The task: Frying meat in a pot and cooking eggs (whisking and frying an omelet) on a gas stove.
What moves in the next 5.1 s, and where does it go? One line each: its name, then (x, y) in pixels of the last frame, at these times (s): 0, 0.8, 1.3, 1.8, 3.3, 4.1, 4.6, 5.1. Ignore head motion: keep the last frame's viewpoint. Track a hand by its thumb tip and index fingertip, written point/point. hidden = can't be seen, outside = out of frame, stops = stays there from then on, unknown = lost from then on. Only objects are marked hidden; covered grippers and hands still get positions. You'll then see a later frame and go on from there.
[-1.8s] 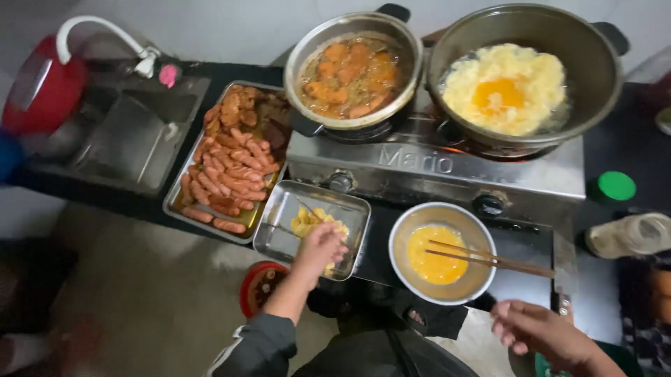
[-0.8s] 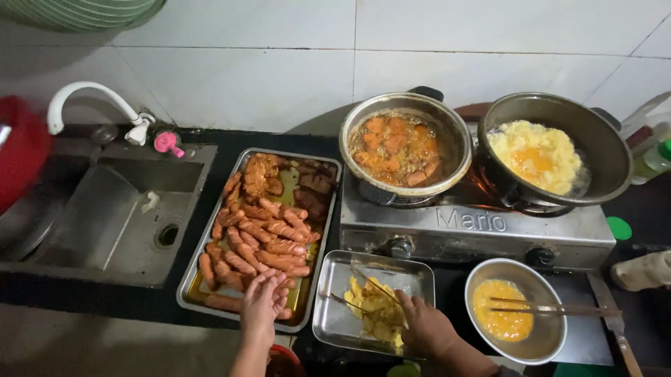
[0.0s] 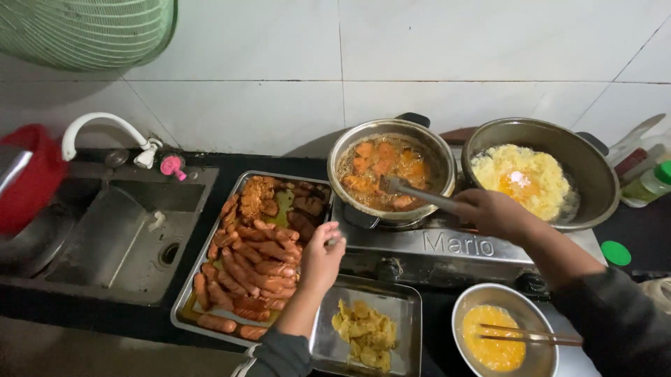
metal tongs: (421, 195) (400, 184) (413, 188) (420, 172) (400, 170) (406, 156) (428, 154) (412, 160)
left hand: (342, 240)/(336, 227) (353, 237)/(343, 217) (352, 235)/(345, 217) (352, 234)/(346, 218) (354, 237)/(346, 217) stops
right hand: (445, 208)/(448, 204) (414, 187)/(420, 187) (441, 200)/(438, 182) (446, 189)/(446, 177) (430, 191)/(420, 165) (427, 175)/(427, 157) (438, 157)/(443, 160) (412, 167)/(413, 151)

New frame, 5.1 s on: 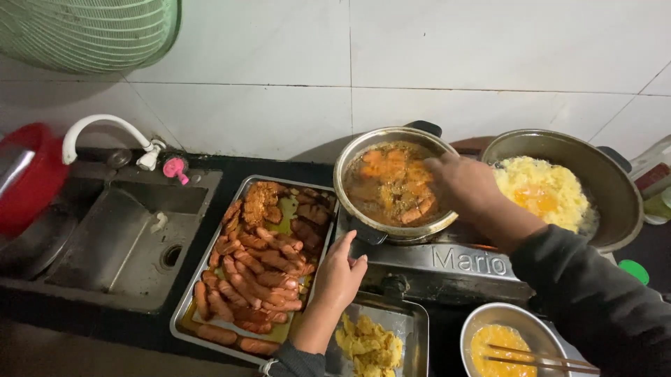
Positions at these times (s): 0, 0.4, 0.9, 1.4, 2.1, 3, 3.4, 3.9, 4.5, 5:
metal tongs: (425, 174) (392, 175) (391, 169) (405, 180) (401, 165) (382, 180) (391, 171) (383, 176) (423, 147) (396, 162)
oblong fried meat slice: hidden hidden hidden hidden hidden (365, 170) (366, 161) (365, 164) (368, 155) (359, 166)
right hand: (424, 181)/(426, 164) (419, 177)/(414, 173) (422, 181)/(413, 176) (435, 183)/(428, 182) (428, 178)/(420, 165) (413, 194)/(403, 181) (413, 190)/(409, 168) (408, 189)/(406, 179) (437, 160)/(442, 164) (409, 174)/(416, 167)

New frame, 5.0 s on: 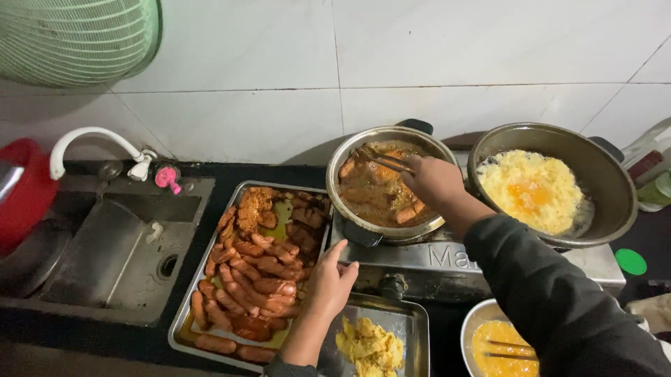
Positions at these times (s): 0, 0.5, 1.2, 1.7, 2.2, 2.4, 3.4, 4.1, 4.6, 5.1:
metal tongs: (388, 161) (408, 171) (444, 176) (429, 192) (447, 184) (442, 186) (414, 186) (447, 173) (453, 173) (458, 162)
thick fried meat slice: hidden (411, 212) (411, 212) (412, 210) (411, 196) (412, 197) (415, 204) (422, 204) stops
right hand: (401, 173)/(409, 165) (419, 177)/(430, 174) (457, 180)/(474, 184) (458, 193)/(445, 188) (472, 193)/(465, 182) (466, 192)/(460, 188) (445, 176)/(440, 168) (452, 171)/(480, 178) (462, 171)/(487, 188) (469, 169)/(487, 176)

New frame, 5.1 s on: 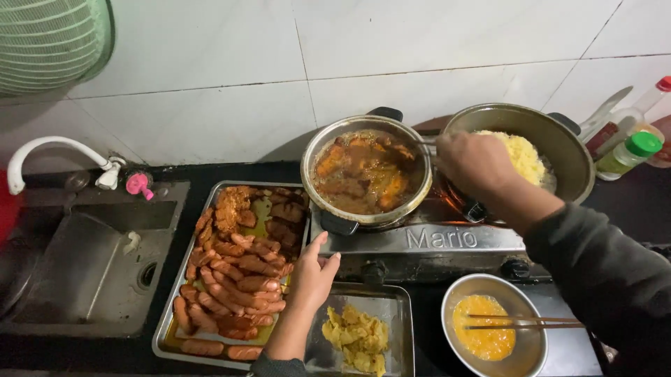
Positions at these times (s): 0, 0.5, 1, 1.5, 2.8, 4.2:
metal tongs: (424, 145) (410, 173) (414, 152) (400, 142) (395, 194) (379, 200)
left hand: (336, 255)/(326, 234) (337, 257)/(325, 236) (338, 255)/(328, 233) (324, 262)/(316, 241) (335, 268)/(323, 248) (299, 287)/(290, 265)
right hand: (434, 151)/(452, 157) (437, 182)/(444, 170) (419, 154)/(442, 168) (414, 148)/(423, 152) (413, 195)/(414, 175) (400, 208)/(403, 198)

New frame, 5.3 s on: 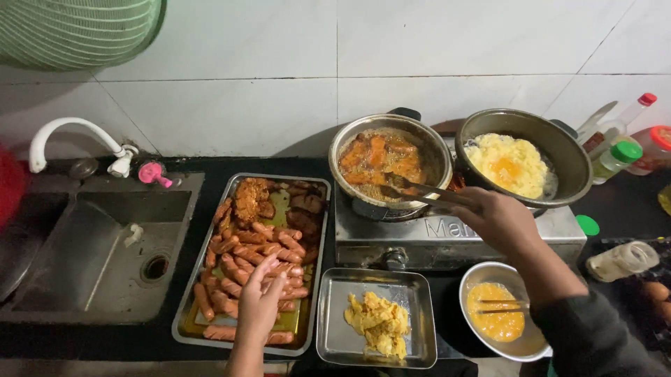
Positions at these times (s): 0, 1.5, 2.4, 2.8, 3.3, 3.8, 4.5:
metal tongs: (425, 194) (414, 176) (380, 176) (383, 172) (434, 151) (435, 154) (436, 147)
browned fried meat slice: hidden hidden hidden hidden hidden (398, 157) (404, 143)
left hand: (280, 275)/(274, 254) (317, 262)/(303, 245) (269, 263)/(264, 246) (268, 264)/(264, 247) (267, 263)/(264, 248) (273, 258)/(268, 242) (272, 260)/(267, 248)
right hand: (453, 211)/(457, 195) (430, 175)/(445, 173) (378, 177)/(395, 161) (387, 174)/(402, 164) (424, 153)/(461, 166) (446, 156)/(455, 172) (446, 151)/(447, 163)

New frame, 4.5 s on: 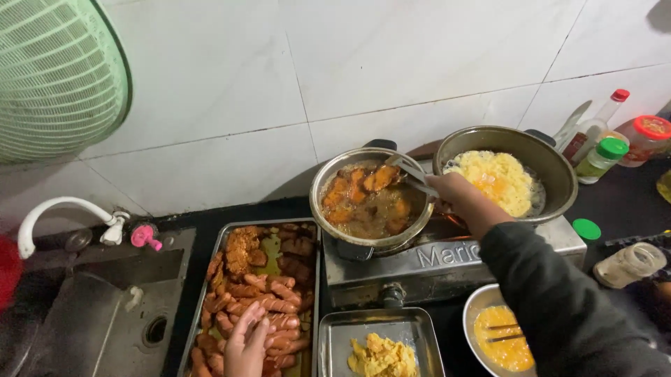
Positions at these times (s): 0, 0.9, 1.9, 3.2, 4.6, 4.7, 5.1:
metal tongs: (415, 176) (403, 176) (278, 259) (388, 192) (374, 194) (372, 193) (366, 194)
browned fried meat slice: (382, 178) (377, 168) (260, 270) (269, 254) stops
left hand: (262, 318)/(258, 304) (235, 340)/(231, 328) outside/(204, 365) (254, 333)/(253, 320) (346, 270)/(335, 252) (348, 270)/(335, 251) (351, 273)/(335, 251)
right hand: (426, 179)/(429, 191) (412, 181)/(414, 187) (284, 262)/(299, 272) (400, 192)/(407, 206) (384, 194)/(390, 207) (380, 193)/(386, 206) (378, 195)/(383, 204)

